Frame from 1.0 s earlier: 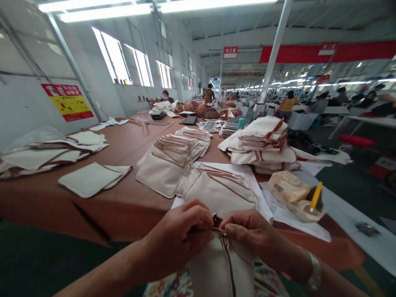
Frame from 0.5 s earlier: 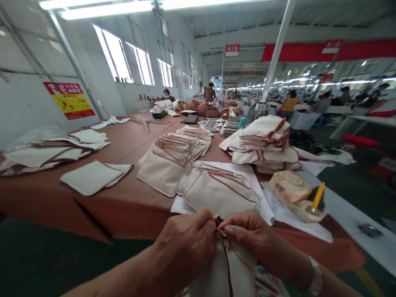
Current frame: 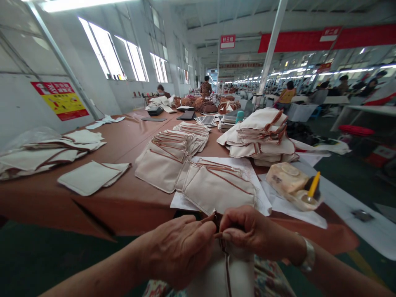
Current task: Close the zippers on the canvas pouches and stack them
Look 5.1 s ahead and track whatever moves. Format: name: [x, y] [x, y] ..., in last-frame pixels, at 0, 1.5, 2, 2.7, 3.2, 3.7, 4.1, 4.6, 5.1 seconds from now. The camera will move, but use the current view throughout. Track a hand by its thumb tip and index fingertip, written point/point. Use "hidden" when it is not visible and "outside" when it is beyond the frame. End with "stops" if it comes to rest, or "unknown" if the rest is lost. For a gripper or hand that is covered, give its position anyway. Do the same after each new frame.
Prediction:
cream canvas pouch with brown trim: [224, 267] [188, 266] [201, 259] [216, 252] [224, 246] [229, 248] [226, 250] [226, 255] [230, 256]
left hand: [209, 242]/[213, 246] [204, 231]/[192, 231] [207, 240]/[189, 230] [225, 238]/[218, 233] [214, 223]/[219, 225] [220, 222]/[221, 224] [216, 216]/[219, 220] [217, 222]/[218, 224] [232, 227]/[223, 238]
right hand: [225, 238]/[224, 240] [216, 240]/[224, 235] [215, 230]/[201, 219] [225, 224]/[223, 218] [224, 213]/[231, 224] [226, 216]/[229, 222] [225, 216]/[228, 224] [231, 235]/[233, 236] [230, 223]/[232, 233]

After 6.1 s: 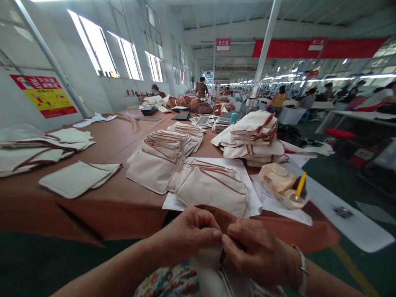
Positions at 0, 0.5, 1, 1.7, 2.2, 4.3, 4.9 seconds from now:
cream canvas pouch with brown trim: [218, 264] [223, 263] [217, 259] [204, 206] [236, 112] [240, 112] [248, 117]
cream canvas pouch with brown trim: [212, 189] [212, 189] [212, 189] [212, 189] [212, 189] hidden [210, 152]
left hand: [227, 236]/[217, 244] [220, 235]/[214, 244] [218, 229]/[211, 239] [199, 194]/[195, 208] [197, 185]/[197, 175] unknown
right hand: [230, 250]/[223, 251] [223, 233]/[236, 250] [231, 213]/[229, 236] [208, 211]/[200, 188] [258, 105]/[255, 108] [244, 108]/[246, 109] [216, 159]/[209, 160]

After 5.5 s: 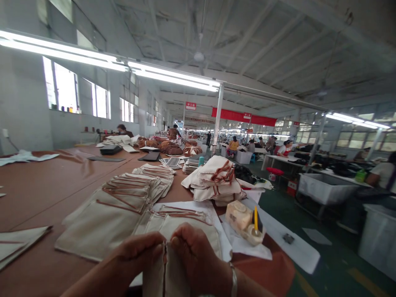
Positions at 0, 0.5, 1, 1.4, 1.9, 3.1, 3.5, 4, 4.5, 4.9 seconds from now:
cream canvas pouch with brown trim: [166, 271] outside outside outside [195, 288] outside [202, 295] [200, 291] [197, 293] outside
left hand: [167, 249]/[166, 264] outside [188, 271]/[178, 291] [190, 259]/[186, 274] [194, 254]/[194, 264] [200, 261]/[193, 275] [201, 266]/[192, 281] [203, 258]/[194, 273] [191, 240]/[184, 276] [201, 259]/[184, 281]
right hand: [174, 238]/[178, 252] [181, 275]/[185, 295] [183, 277]/[188, 281] [190, 257]/[194, 264] [203, 251]/[201, 256] [207, 275]/[198, 277] [208, 245]/[214, 267] [207, 248]/[211, 266] [202, 257]/[205, 272] [203, 261]/[206, 273]

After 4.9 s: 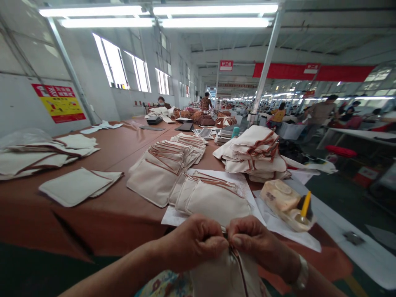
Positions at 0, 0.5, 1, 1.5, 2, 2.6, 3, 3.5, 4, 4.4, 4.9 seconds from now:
cream canvas pouch with brown trim: [226, 271] [198, 281] [196, 272] [198, 278] [211, 262] [216, 261] [218, 258] [224, 260] [224, 257] [223, 260] [226, 263]
left hand: [233, 242]/[211, 252] [225, 255]/[207, 254] [186, 276]/[194, 253] [209, 260]/[204, 240] [227, 236]/[218, 239] [220, 229]/[218, 238] [223, 228]/[219, 232] [219, 228]/[219, 234] [219, 216]/[220, 224] [212, 229]/[214, 237] [218, 231]/[216, 235]
right hand: [234, 241]/[236, 251] [233, 253]/[229, 244] [233, 244]/[237, 246] [216, 247]/[222, 256] [225, 222]/[230, 238] [225, 220]/[229, 234] [223, 228]/[228, 233] [227, 230]/[231, 233] [225, 232]/[227, 233] [225, 234]/[225, 236] [226, 241]/[230, 244]

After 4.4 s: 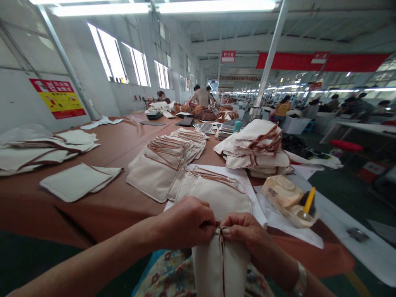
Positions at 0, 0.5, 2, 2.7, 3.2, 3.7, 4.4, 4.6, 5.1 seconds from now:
cream canvas pouch with brown trim: [220, 262] [224, 266] [222, 291] [234, 290] [233, 287] [229, 286] [227, 287] [229, 289] [231, 296]
left hand: [209, 228]/[212, 237] [215, 231]/[214, 236] [236, 259]/[224, 263] [225, 260]/[220, 262] [226, 256]/[227, 257] [209, 248]/[221, 251] [236, 242]/[202, 250] [237, 257]/[205, 257] outside/[219, 268]
right hand: [222, 234]/[223, 236] [224, 242]/[228, 245] [236, 260]/[239, 275] [242, 262]/[254, 279] [237, 254]/[244, 267] [233, 251]/[226, 259] [236, 257]/[231, 271] [236, 260]/[230, 269] [236, 263]/[237, 270]

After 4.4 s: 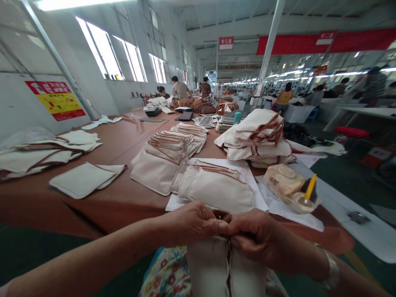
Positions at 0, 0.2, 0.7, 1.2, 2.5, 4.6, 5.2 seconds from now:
cream canvas pouch with brown trim: [226, 266] [227, 268] [229, 271] [226, 268] [256, 111] stops
left hand: [234, 227]/[203, 235] [235, 239]/[206, 241] [222, 277]/[220, 250] [227, 251]/[209, 249] [212, 187]/[214, 176] [187, 205]/[184, 209] unknown
right hand: [235, 240]/[231, 253] [236, 243]/[230, 251] [236, 246]/[236, 252] [235, 249]/[240, 251] [244, 136]/[242, 138] unknown

